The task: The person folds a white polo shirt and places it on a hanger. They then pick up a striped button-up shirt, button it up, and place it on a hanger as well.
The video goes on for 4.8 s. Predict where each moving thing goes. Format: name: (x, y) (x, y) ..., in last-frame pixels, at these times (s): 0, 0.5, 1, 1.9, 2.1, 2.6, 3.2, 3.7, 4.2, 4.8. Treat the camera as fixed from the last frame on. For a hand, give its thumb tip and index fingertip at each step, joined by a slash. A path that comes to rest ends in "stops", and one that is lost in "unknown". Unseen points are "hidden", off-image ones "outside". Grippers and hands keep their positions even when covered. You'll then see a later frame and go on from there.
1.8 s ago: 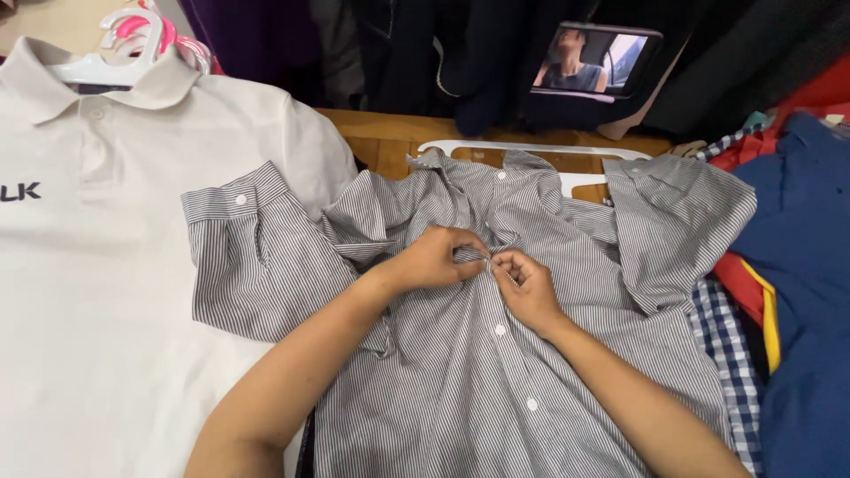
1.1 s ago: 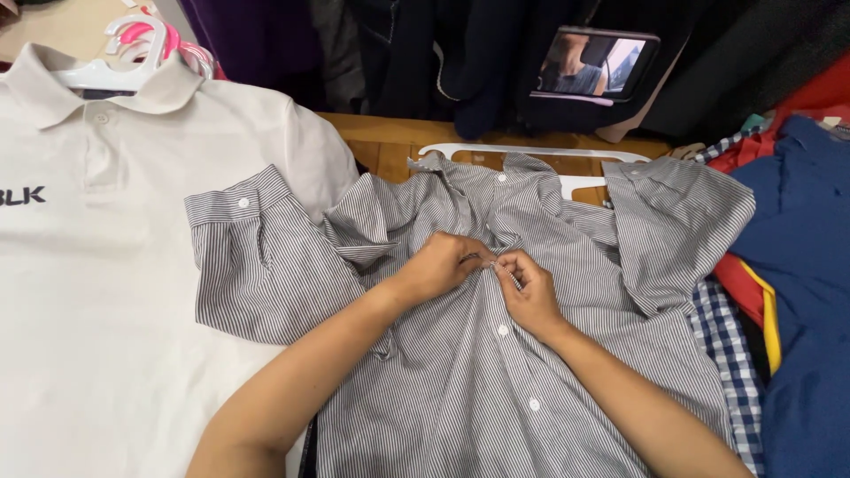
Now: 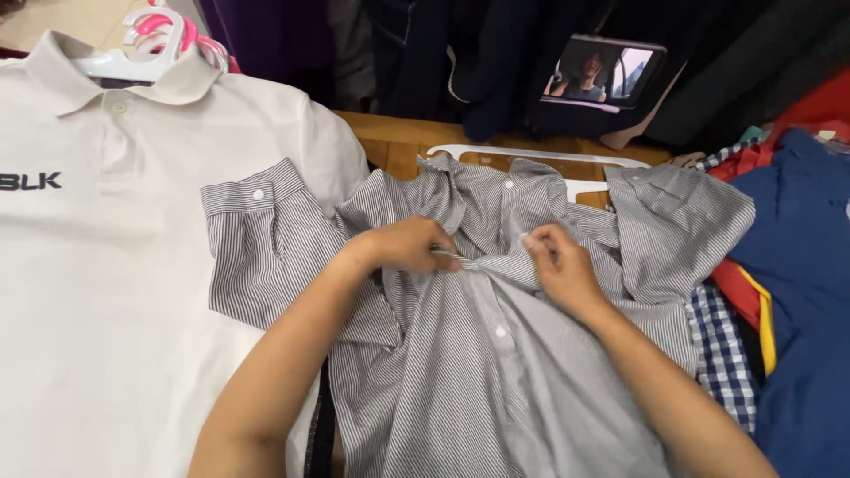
left hand: (455, 276)/(458, 267) (475, 281)/(468, 280) (485, 265)/(487, 258) (494, 269)/(500, 259) (493, 270)/(497, 261) (493, 268)/(494, 262) (483, 266)/(484, 264) (437, 278)/(432, 271) (427, 310)/(431, 289) (390, 235)/(387, 235)
right hand: (530, 242)/(534, 238) (491, 271)/(482, 251) (494, 273)/(489, 266) (499, 264)/(496, 260) (498, 266)/(496, 262) (499, 264)/(496, 262) (505, 262)/(504, 256) (560, 287)/(560, 287) (580, 284)/(575, 275) (577, 287)/(572, 284)

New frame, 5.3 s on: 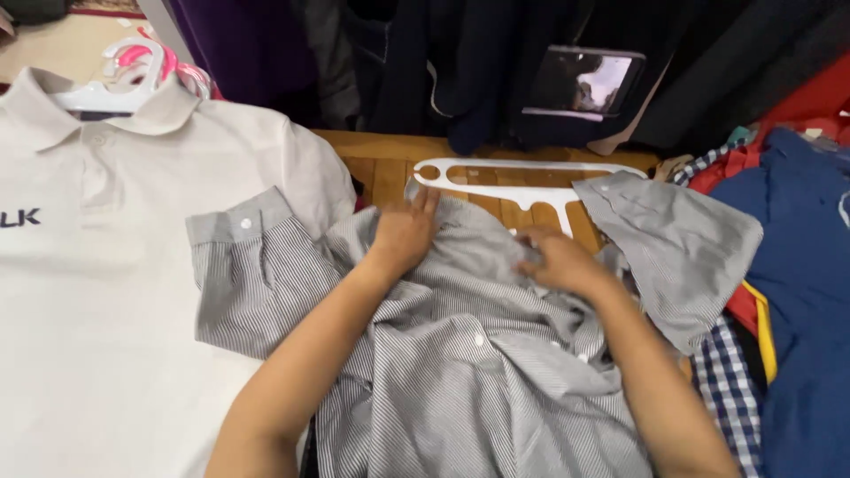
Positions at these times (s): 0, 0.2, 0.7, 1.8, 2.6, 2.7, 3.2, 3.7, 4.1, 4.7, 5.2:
white plastic hanger: (547, 193) (547, 193) (547, 193) (533, 179) (501, 229) (508, 234) (490, 214) (559, 237) (568, 229) (572, 214) (539, 236)
left hand: (436, 225)/(433, 189) (433, 235)/(423, 203) (410, 214)/(385, 216) (453, 259)/(445, 242) (449, 254)/(445, 237) (449, 255)/(443, 236) (437, 243)/(429, 226) (413, 195)/(393, 197) (417, 195)/(413, 193) (459, 206)/(461, 187) (467, 217)/(447, 217)
right hand: (522, 268)/(519, 239) (530, 274)/(532, 247) (570, 253)/(571, 256) (552, 223)/(550, 217) (535, 264)/(531, 235) (536, 259)/(533, 236) (562, 246)/(550, 232) (590, 248)/(583, 241) (578, 237)/(581, 236) (611, 213)/(619, 231) (583, 243)/(580, 243)

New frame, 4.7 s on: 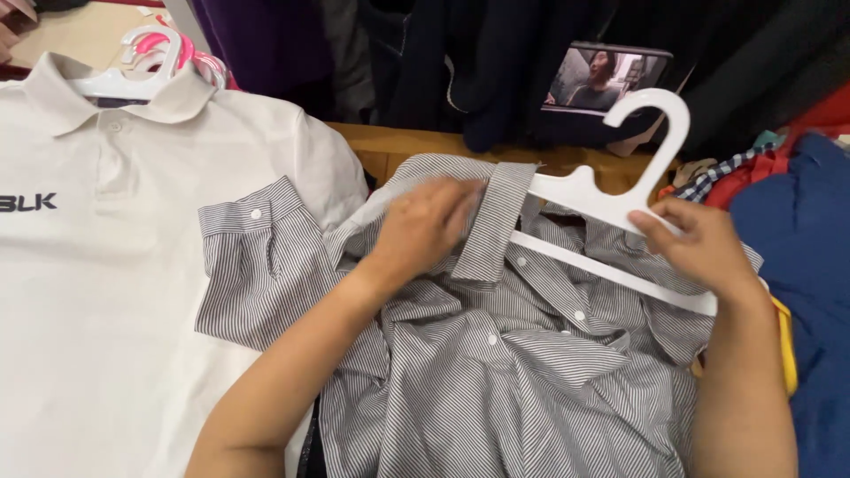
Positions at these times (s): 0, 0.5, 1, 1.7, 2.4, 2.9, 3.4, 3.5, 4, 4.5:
white plastic hanger: (604, 212) (580, 235) (564, 236) (548, 258) (519, 203) (520, 185) (554, 183) (585, 187) (540, 203) (536, 198)
left hand: (476, 202)/(479, 183) (484, 214)/(464, 213) (480, 238)/(474, 200) (472, 254)/(449, 238) (456, 214)/(436, 180) (472, 221)/(434, 209) (457, 208)/(427, 172) (418, 211)/(387, 182) (394, 220)/(366, 201) (300, 192)/(296, 190)
right hand: (633, 215)/(640, 234) (602, 245)/(599, 245) (560, 258)/(566, 259) (543, 252)/(551, 222) (727, 177)/(735, 177) (521, 282)/(513, 260) (608, 232)/(616, 208) (643, 224)/(650, 203) (592, 234)/(599, 222) (599, 226)/(606, 211)

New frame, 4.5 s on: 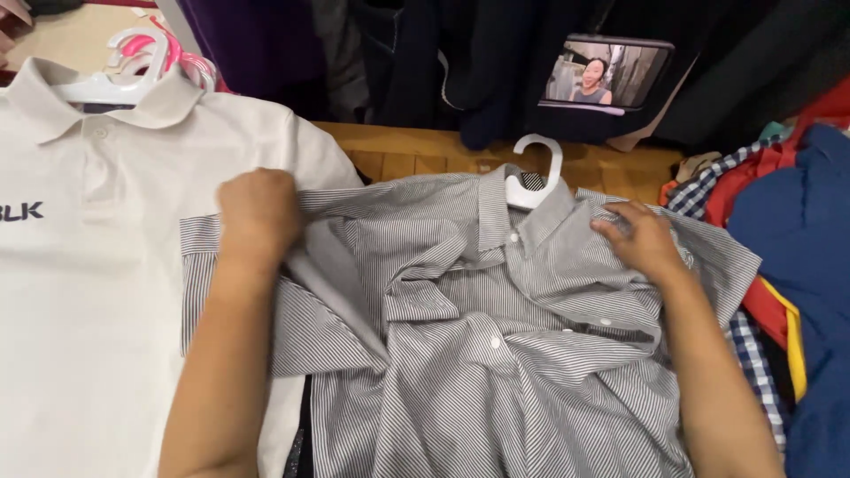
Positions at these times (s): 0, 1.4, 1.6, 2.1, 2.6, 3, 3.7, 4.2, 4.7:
grey striped button-up shirt: (494, 337) (499, 333) (503, 335) (486, 335) (486, 334) (522, 373) (519, 425) (516, 425) (521, 431)
white plastic hanger: (531, 198) (521, 212) stops
left hand: (289, 197)/(285, 195) (433, 228)/(429, 200) (444, 225)/(433, 212) (739, 315)/(744, 282) (709, 300)/(711, 266) (520, 324)/(519, 296) outside/(486, 474) (466, 419)/(477, 401) (456, 388)/(456, 375)
right hand: (596, 225)/(604, 209) (794, 224)/(792, 228) outside outside unknown

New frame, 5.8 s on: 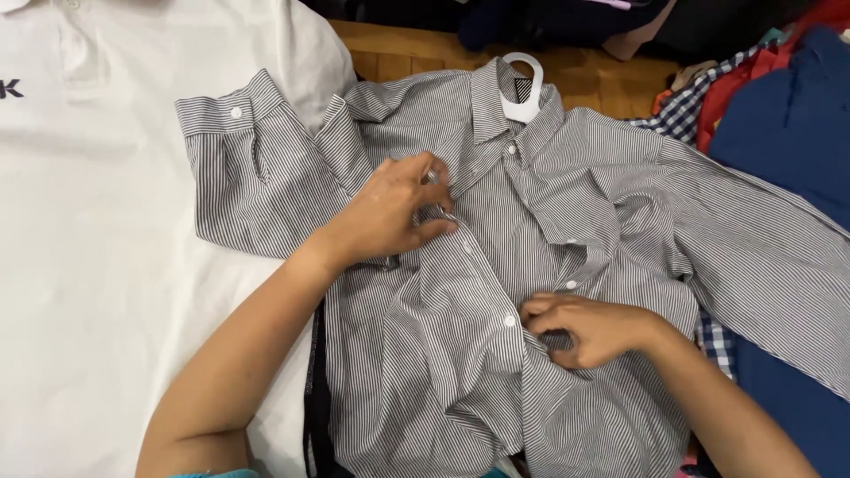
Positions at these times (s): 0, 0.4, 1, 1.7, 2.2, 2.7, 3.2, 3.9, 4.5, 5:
left hand: (449, 230)/(444, 214) (463, 205)/(470, 187) (463, 249)/(470, 222) (453, 234)/(454, 220) (444, 234)/(457, 227) (492, 250)/(518, 235) (481, 238)/(509, 219) (481, 231)/(510, 214) (492, 227)/(513, 209) (494, 228)/(515, 211)
right hand: (554, 353)/(537, 347) (566, 273)/(562, 260) (529, 241)/(532, 230) (516, 242)/(518, 234) (519, 239)/(519, 234) (516, 238)/(512, 222) (514, 226)/(512, 213) (514, 223)/(515, 211) (506, 236)/(510, 213) (511, 229)/(509, 214)

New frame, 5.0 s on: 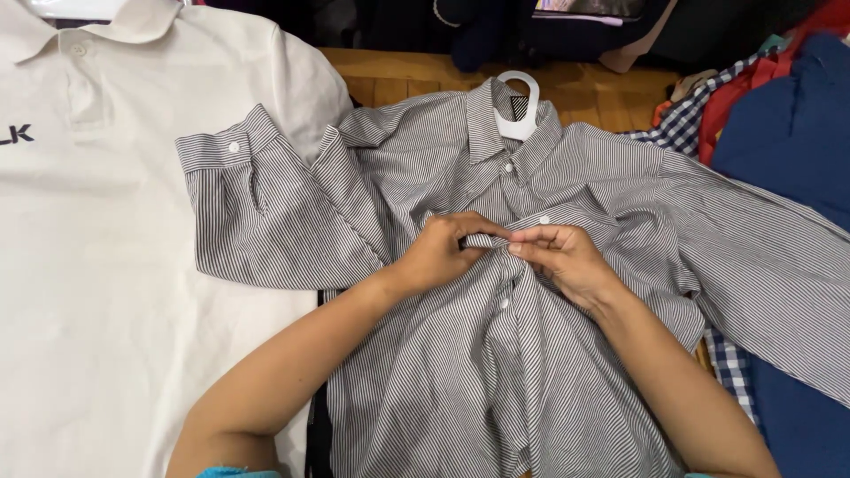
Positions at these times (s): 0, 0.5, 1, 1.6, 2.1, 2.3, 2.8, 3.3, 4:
left hand: (490, 250)/(511, 233) (501, 252)/(505, 239) (509, 245)/(514, 224) (502, 243)/(503, 227) (495, 240)/(495, 235) (498, 242)/(496, 241) (496, 245)/(498, 242) (498, 239)/(501, 233) (503, 248)/(502, 237)

